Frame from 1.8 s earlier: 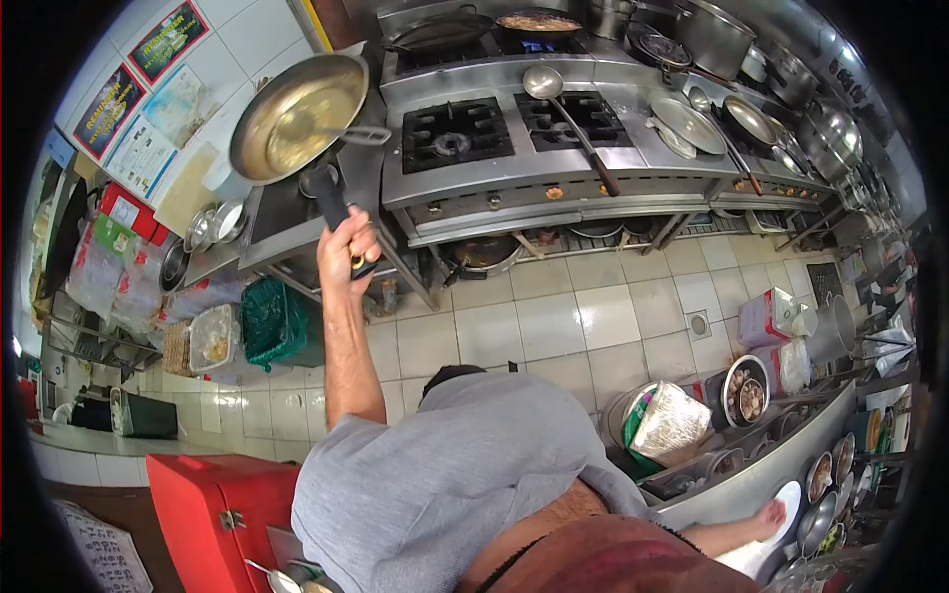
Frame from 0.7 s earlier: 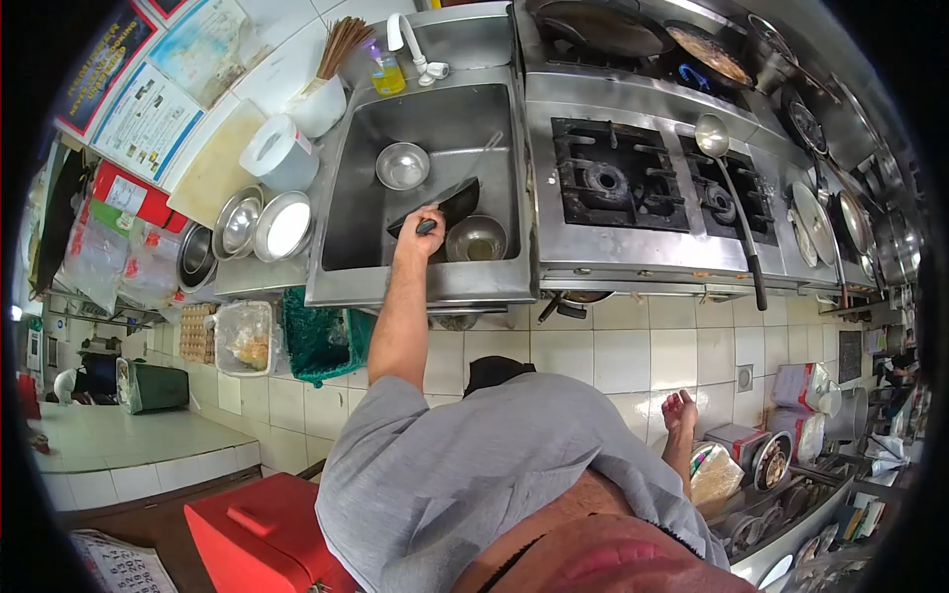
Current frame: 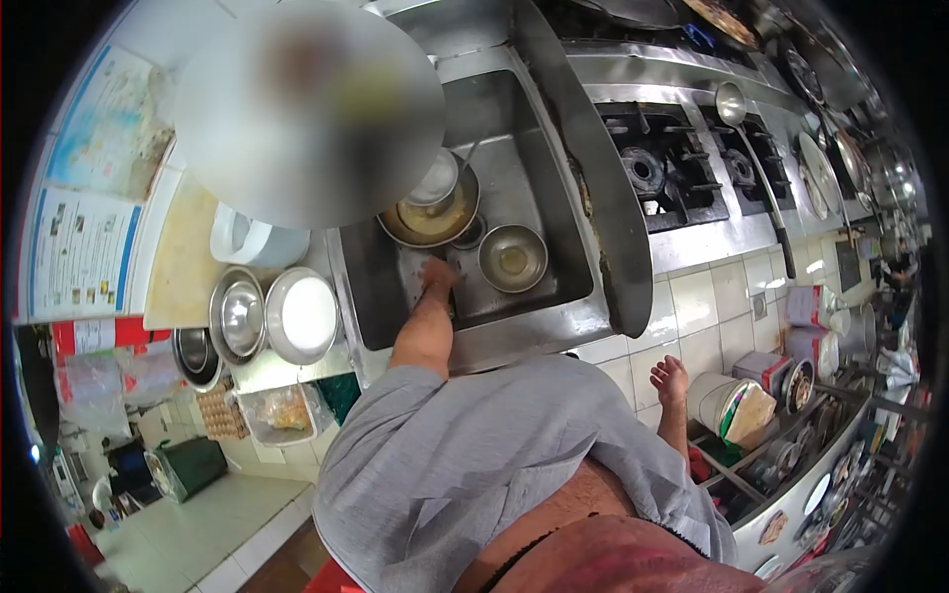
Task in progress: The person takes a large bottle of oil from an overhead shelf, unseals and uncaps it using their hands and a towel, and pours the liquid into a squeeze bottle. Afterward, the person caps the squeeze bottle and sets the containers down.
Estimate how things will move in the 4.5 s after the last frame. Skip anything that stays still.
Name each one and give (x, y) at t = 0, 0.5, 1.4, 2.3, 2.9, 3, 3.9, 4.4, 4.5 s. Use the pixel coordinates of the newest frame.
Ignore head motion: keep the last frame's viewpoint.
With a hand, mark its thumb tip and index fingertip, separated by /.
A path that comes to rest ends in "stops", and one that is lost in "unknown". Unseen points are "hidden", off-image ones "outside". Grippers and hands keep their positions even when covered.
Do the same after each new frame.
left hand: (458, 272)/(444, 272) (487, 243)/(487, 237) (678, 177)/(661, 152) (862, 330)/(863, 322) (863, 335)/(862, 328) (861, 328)/(860, 321) (863, 305)/(861, 302) (839, 301)/(837, 299) (843, 302)/(840, 301)
right hand: (669, 358)/(667, 356) (643, 423)/(642, 421) (668, 436)/(666, 434) (756, 441)/(753, 441) (760, 417)/(753, 419) (775, 412)/(770, 415) (824, 380)/(821, 381) (892, 394)/(893, 412) (896, 400)/(896, 416)

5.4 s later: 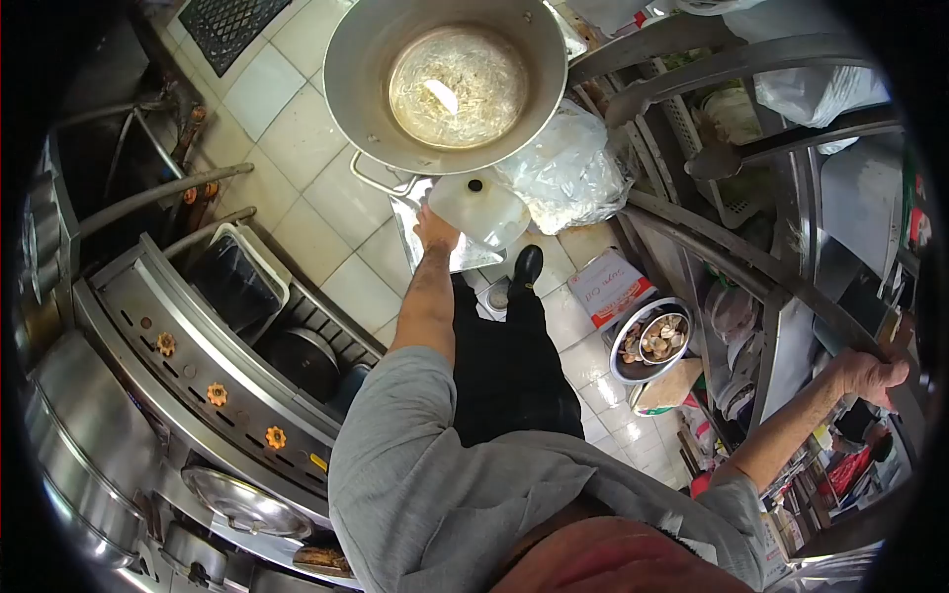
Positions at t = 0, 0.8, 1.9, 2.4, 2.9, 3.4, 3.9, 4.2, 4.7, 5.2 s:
square metal oil tin: (449, 234) (451, 238) (482, 331) (569, 233) (584, 180) stops
white plastic jug funnel: (479, 206) (480, 208) (651, 337) (732, 222) (728, 147) (729, 166) stops
left hand: (456, 221)/(444, 201) (446, 230)/(447, 214) (575, 400)/(548, 384) (672, 307)/(646, 292) (666, 263)/(662, 233) (605, 274)/(598, 246) (453, 342)/(443, 333) (644, 403)/(649, 386) (702, 507)/(717, 506) (765, 489)/(785, 477)
right hand: (903, 361)/(906, 376) (900, 360)/(903, 400) (893, 335)/(903, 355) unknown

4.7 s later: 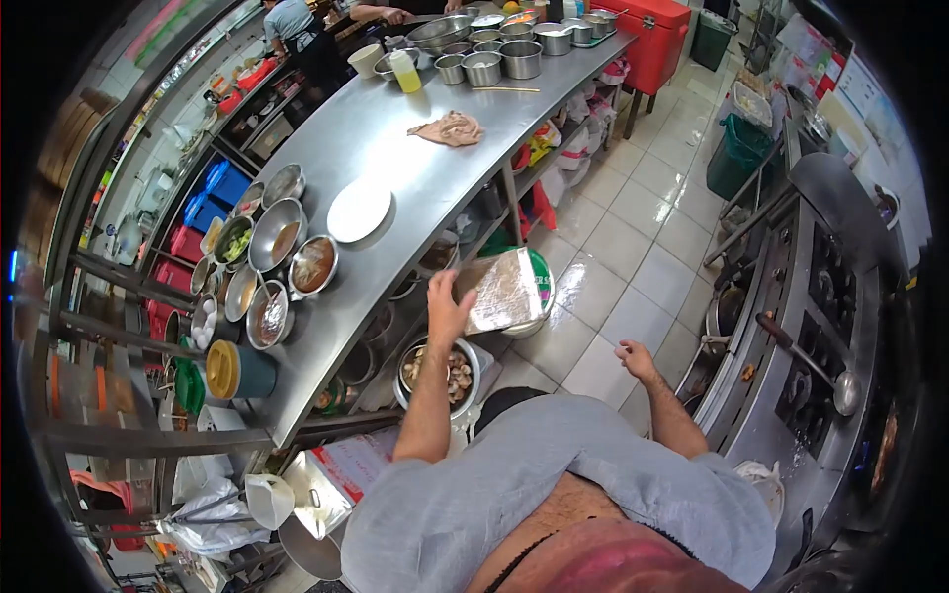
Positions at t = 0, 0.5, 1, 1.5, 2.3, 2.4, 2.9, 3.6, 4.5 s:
crumpled beige towel: (449, 130) (456, 127) (484, 129) (508, 109) (482, 118) (482, 118) (482, 118) (482, 118) hidden
left hand: (472, 294)/(455, 272) (468, 115)/(433, 106) (508, 117)/(484, 104) (529, 95)/(506, 85) (504, 121)/(476, 125) (505, 147)/(482, 157) (585, 311)/(593, 329) (615, 382)/(622, 390) (670, 331)/(677, 334)
right hand: (615, 351)/(620, 344) (609, 229)/(608, 225) (534, 99)/(529, 91) (533, 85)/(525, 80) (526, 85)/(520, 81) (526, 85)/(519, 81) (521, 101)/(513, 93) (505, 262)/(499, 263) (531, 342)/(530, 339)

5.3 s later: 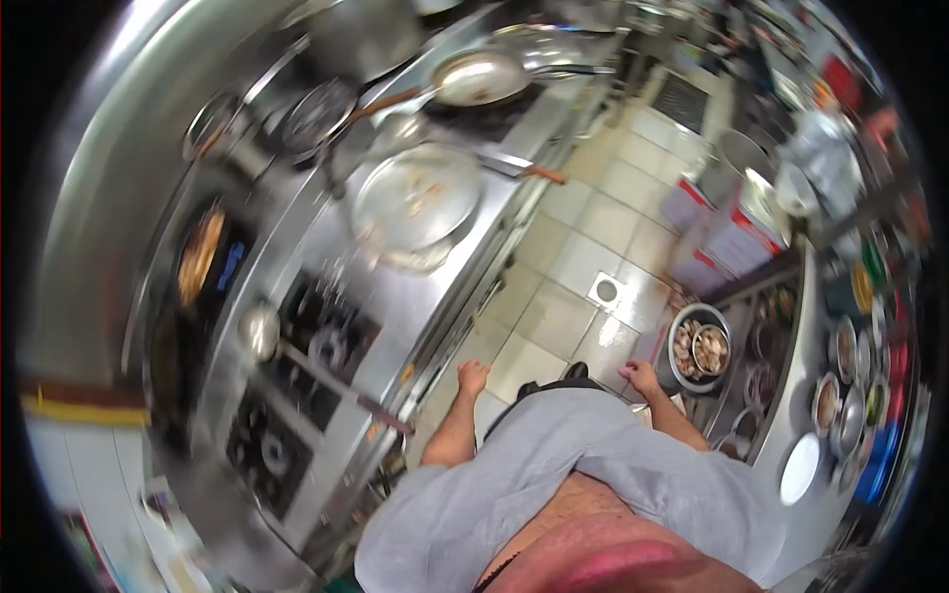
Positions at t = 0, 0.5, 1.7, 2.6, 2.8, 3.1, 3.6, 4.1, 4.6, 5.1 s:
left hand: (492, 366)/(481, 362) (571, 284)/(569, 284) (675, 109)/(672, 111) (713, 61)/(712, 62) (746, 67)/(747, 68) (781, 84)/(782, 86) (824, 118)/(826, 122) (867, 159)/(868, 162) (887, 179)/(888, 182) (902, 206)/(902, 207)
right hand: (621, 370)/(626, 367) (666, 306)/(669, 311) (710, 140)/(709, 145) (734, 106)/(734, 111) (751, 109)/(749, 113) (780, 100)/(779, 105) (807, 176)/(806, 182) (840, 218)/(837, 223) (857, 268)/(855, 273) (864, 286)/(862, 290)

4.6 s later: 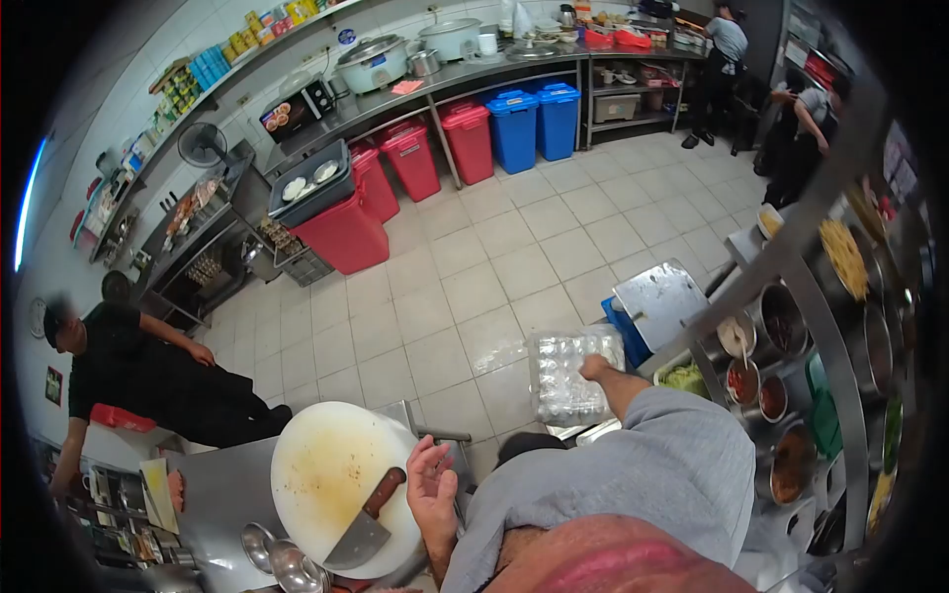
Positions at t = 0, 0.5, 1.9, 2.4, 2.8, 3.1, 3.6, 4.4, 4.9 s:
left hand: (451, 472)/(434, 449) (368, 309)/(355, 301) (229, 222)/(227, 227) (185, 271)/(182, 276) (155, 296)/(153, 303) (152, 308)/(153, 314) (137, 349)/(137, 355) (114, 406)/(115, 410) (104, 464)/(104, 465)
right hand: (581, 370)/(587, 369) (527, 316)/(532, 316) (261, 222)/(263, 224) (230, 271)/(236, 270) (210, 291)/(213, 287) (155, 349)/(157, 347) (146, 364)/(147, 368) (130, 416)/(132, 418) (142, 446)/(144, 445)

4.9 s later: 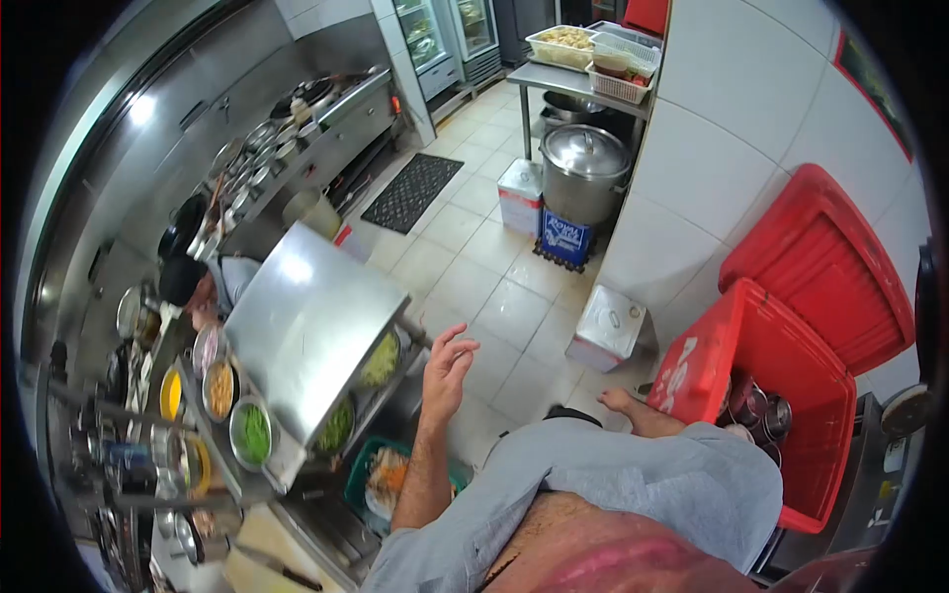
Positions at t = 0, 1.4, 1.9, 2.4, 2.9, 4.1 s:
left hand: (471, 355)/(474, 342) (454, 55)/(454, 56) (466, 26)/(466, 27) (525, 5)/(527, 5) outside outside
right hand: (594, 399)/(599, 397) (549, 18)/(557, 14) outside outside outside outside

